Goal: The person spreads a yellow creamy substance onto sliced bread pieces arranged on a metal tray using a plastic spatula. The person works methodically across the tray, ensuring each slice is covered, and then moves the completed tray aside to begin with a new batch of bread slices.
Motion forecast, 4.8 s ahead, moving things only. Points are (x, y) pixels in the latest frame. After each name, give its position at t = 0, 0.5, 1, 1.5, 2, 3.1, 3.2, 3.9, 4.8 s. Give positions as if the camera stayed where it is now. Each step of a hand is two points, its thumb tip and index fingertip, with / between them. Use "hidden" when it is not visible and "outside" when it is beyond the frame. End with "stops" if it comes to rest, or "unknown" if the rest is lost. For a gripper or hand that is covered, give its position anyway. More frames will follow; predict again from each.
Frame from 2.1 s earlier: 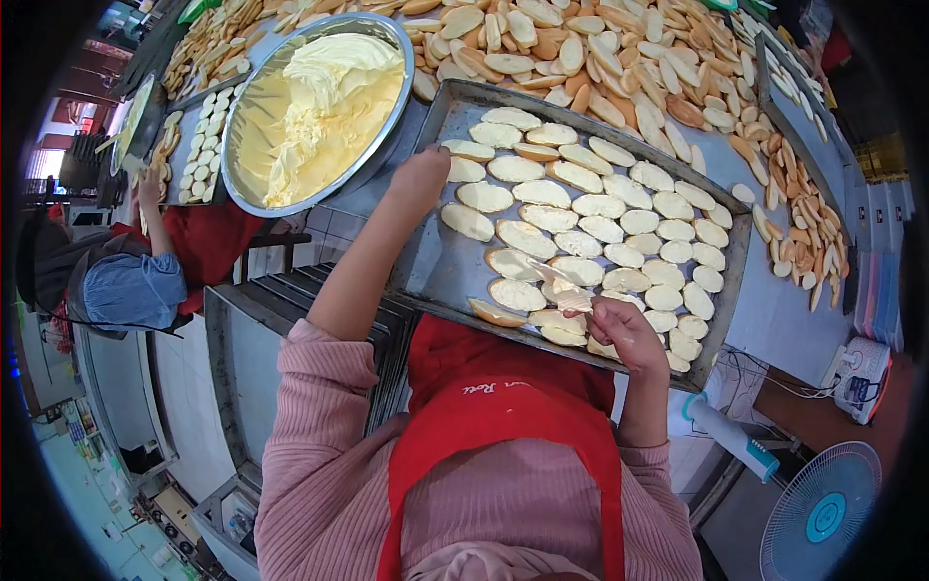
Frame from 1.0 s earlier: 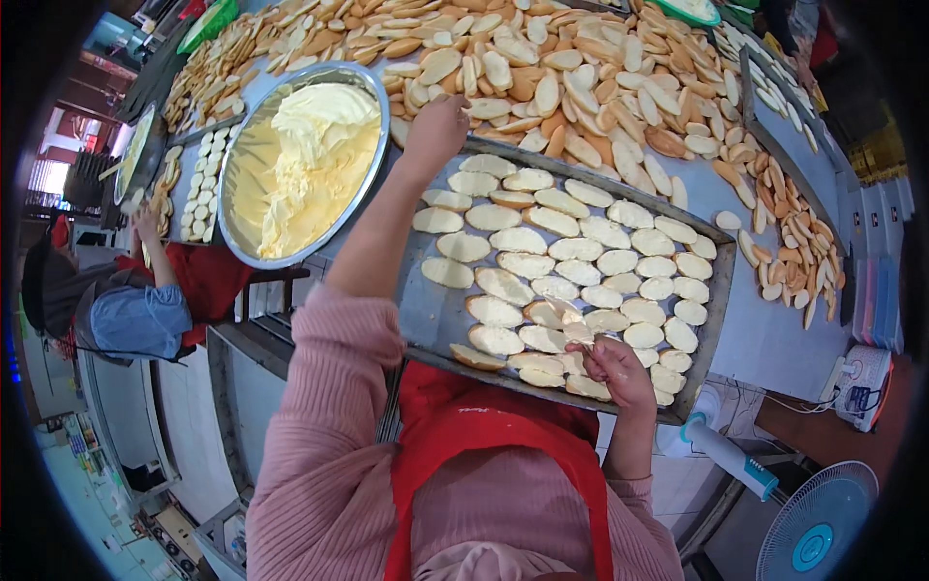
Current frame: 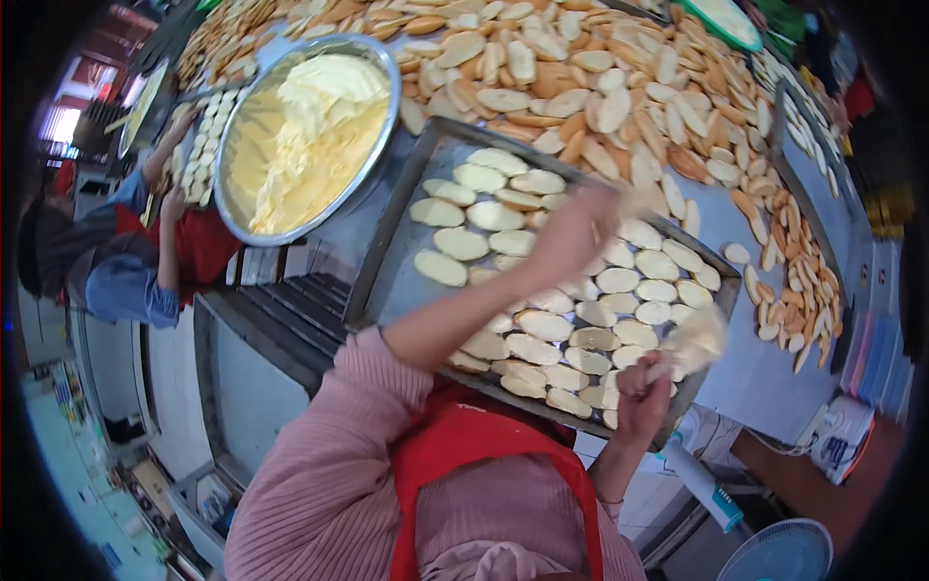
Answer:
plastic spatula: (688, 346) (599, 281) (496, 275) (530, 323) (503, 324) (546, 294) (546, 295) (537, 295) (583, 315)
oval bread slice: (633, 200) (558, 342) (434, 298) (434, 309) (412, 313) (416, 289) (418, 289) (426, 293) hidden
left hand: (605, 225)/(612, 196) (551, 354)/(559, 320) (431, 308)/(450, 271) (428, 318)/(450, 263) (433, 340)/(409, 256) (411, 307)/(398, 261) (407, 308)/(396, 261) (409, 294)/(401, 255) (563, 99)/(560, 92)
right hand: (669, 372)/(644, 359) (594, 317)/(570, 308) (514, 314)/(505, 313) (556, 348)/(562, 334) (530, 351)/(535, 341) (558, 333)/(556, 326) (559, 333)/(557, 326) (555, 332)/(553, 325) (592, 354)/(589, 348)

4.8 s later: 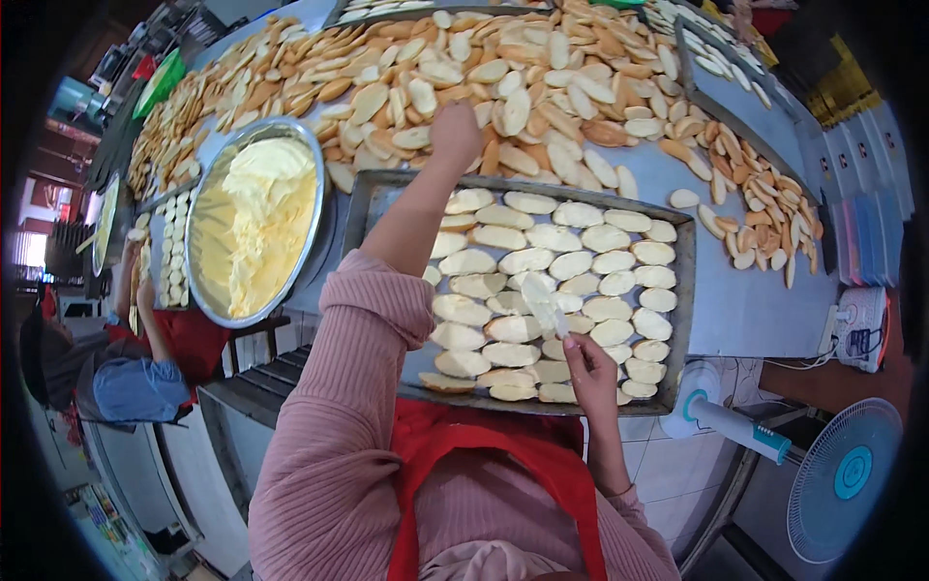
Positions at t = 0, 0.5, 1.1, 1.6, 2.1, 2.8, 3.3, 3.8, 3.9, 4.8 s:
plastic spatula: (547, 308) (549, 305) (587, 297) (474, 262) (269, 247) (272, 269) (368, 311) (478, 327) (455, 346) (442, 349)
oval bread slice: hidden hidden (507, 104) (405, 285) (356, 347) (324, 343) (331, 336) (380, 344) (408, 352) (396, 371)
left hand: (472, 118)/(468, 112) (523, 121)/(526, 103) (517, 125)/(506, 106) (394, 303)/(412, 280) (356, 366)/(362, 333) (330, 361)/(326, 336) (340, 357)/(328, 332) (386, 368)/(375, 320) (409, 378)/(400, 321) (420, 361)/(356, 360)
right hand: (567, 341)/(564, 338) (568, 338)/(566, 333) (598, 330)/(568, 339) (501, 292)/(483, 304) (288, 217)/(289, 214) (289, 258)/(301, 252) (386, 315)/(366, 309) (506, 343)/(499, 326) (498, 348)/(488, 332) (479, 379)/(478, 360)

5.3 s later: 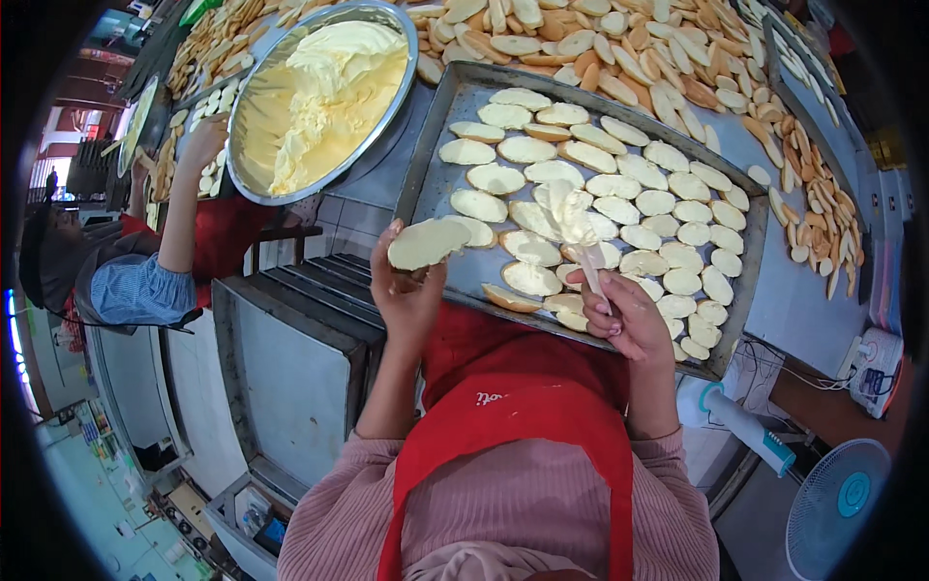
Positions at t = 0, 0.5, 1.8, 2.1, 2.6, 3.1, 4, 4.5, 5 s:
plastic spatula: (579, 232) (567, 229) (573, 230) (572, 231) (581, 226) (617, 233) (640, 187) (609, 200) (609, 200)
oval bread slice: (428, 243) (451, 259) (472, 260) stops
oval bread slice: hidden hidden hidden hidden hidden hidden (601, 250) (584, 256) (565, 236)
left hand: (445, 261)/(392, 227) (439, 270)/(439, 232) (439, 250)/(438, 255) (437, 247)/(433, 252) (445, 174)/(435, 169) (556, 51)/(548, 40) (584, 257)/(585, 245) (572, 263)/(576, 242) (547, 242)/(559, 228)
right hand: (601, 273)/(566, 278) (592, 265)/(559, 273) (598, 267)/(566, 274) (595, 269)/(566, 275) (606, 265)/(576, 271) (637, 273)/(607, 274) (647, 230)/(614, 227) (623, 241)/(594, 240) (630, 247)/(603, 244)

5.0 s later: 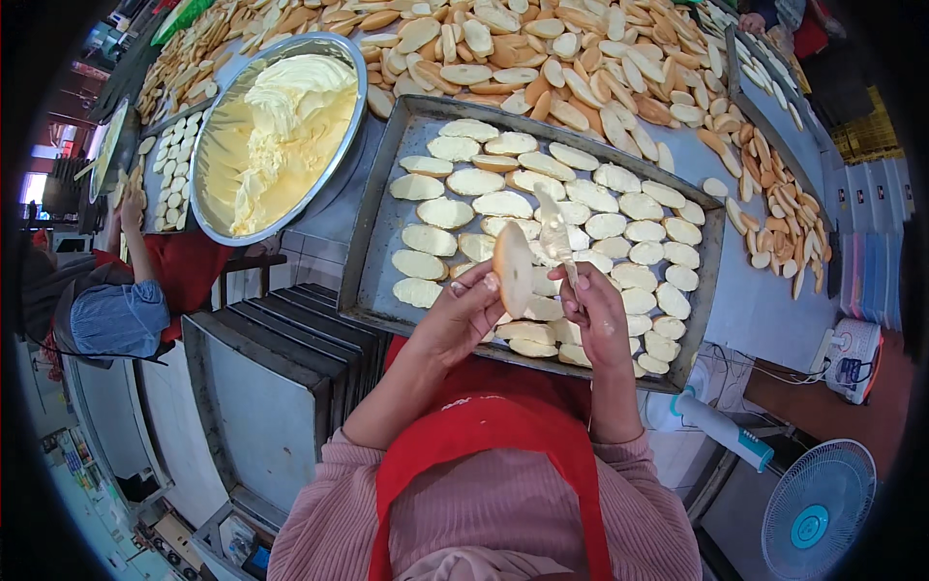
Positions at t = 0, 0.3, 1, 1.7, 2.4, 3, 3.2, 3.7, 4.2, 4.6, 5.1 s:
plastic spatula: (555, 232) (521, 275) (515, 273) (514, 257) (480, 296) (522, 233) (535, 240) (523, 244) (527, 245) (519, 247) (518, 247)
oval bread slice: (512, 269) (486, 247) (453, 245) (430, 284) (417, 288) (390, 282) (369, 290) (396, 306) (395, 304) (401, 307) (404, 307)
left hand: (494, 277)/(508, 260) (462, 264)/(482, 245) (455, 271)/(446, 228) (446, 296)/(378, 282) (439, 300)/(373, 287) (402, 303)/(353, 277) (376, 305)/(347, 277) (393, 323)/(367, 304) (360, 299)/(366, 284) (375, 292)/(386, 289) (372, 293)/(374, 292)
right hand: (576, 279)/(549, 276) (560, 297)/(556, 284) (565, 296)/(564, 282) (542, 299)/(539, 285) (526, 320)/(523, 305) (552, 275)/(554, 263) (560, 279)/(561, 269) (550, 282)/(553, 270) stops

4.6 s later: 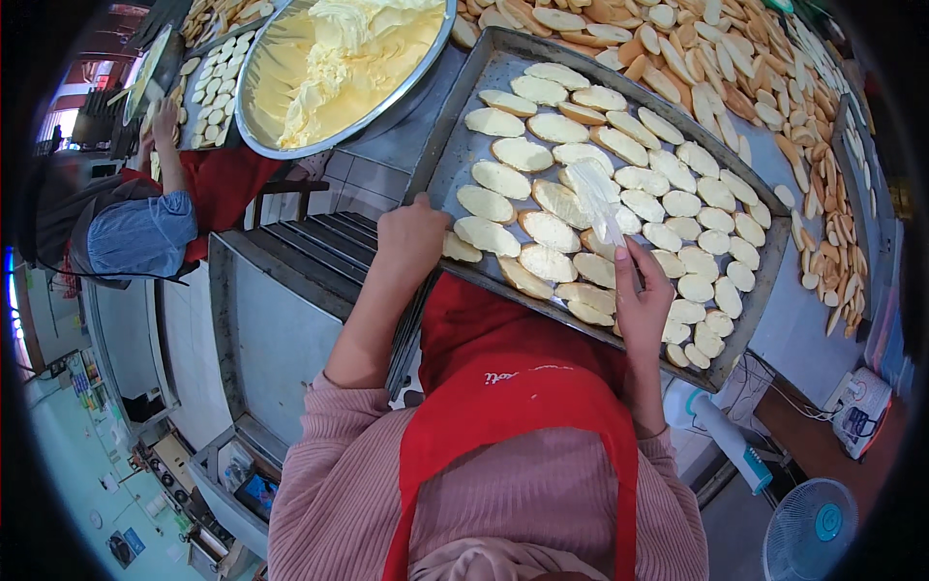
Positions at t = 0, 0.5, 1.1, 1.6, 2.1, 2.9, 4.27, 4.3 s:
plastic spatula: (598, 205) (597, 205) (599, 206) (596, 205) (594, 203) (524, 252) stops
left hand: (432, 227)/(443, 226) (428, 227)/(429, 226) (430, 233)/(430, 228) (434, 250)/(433, 236) (443, 257)/(448, 231) (445, 256)/(442, 239) stops
right hand: (622, 252)/(626, 240) (620, 249)/(624, 238) (622, 250)/(625, 240) (621, 250)/(624, 240) (618, 248)/(621, 239) (574, 280)/(563, 252) (562, 275)/(563, 252) (563, 275)/(563, 253)

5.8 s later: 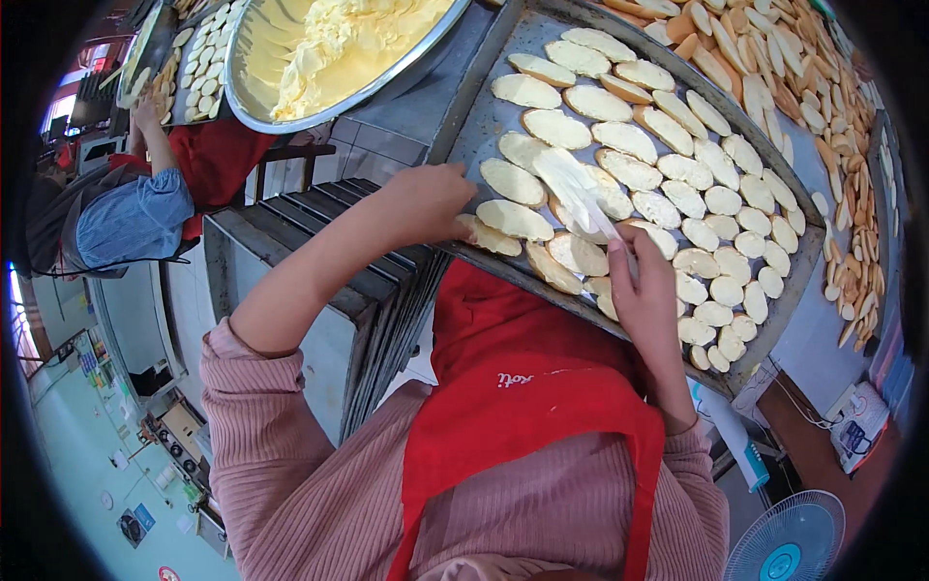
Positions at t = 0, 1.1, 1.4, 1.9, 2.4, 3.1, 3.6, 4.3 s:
plastic spatula: (582, 199) (532, 185) (532, 186) (513, 187) (495, 193) (511, 188) (501, 177) (529, 203)
left hand: (463, 238)/(462, 201) (451, 242)/(479, 184) (467, 246)/(489, 179) (472, 244)/(473, 194) (475, 243)/(487, 216) (464, 245)/(464, 192) stops
right hand: (615, 241)/(614, 231) (564, 232)/(570, 239) (563, 233)/(568, 239) (545, 236)/(552, 238) (534, 241)/(543, 239) (531, 248)/(547, 228) (522, 241)/(537, 221) (578, 239)/(588, 223)

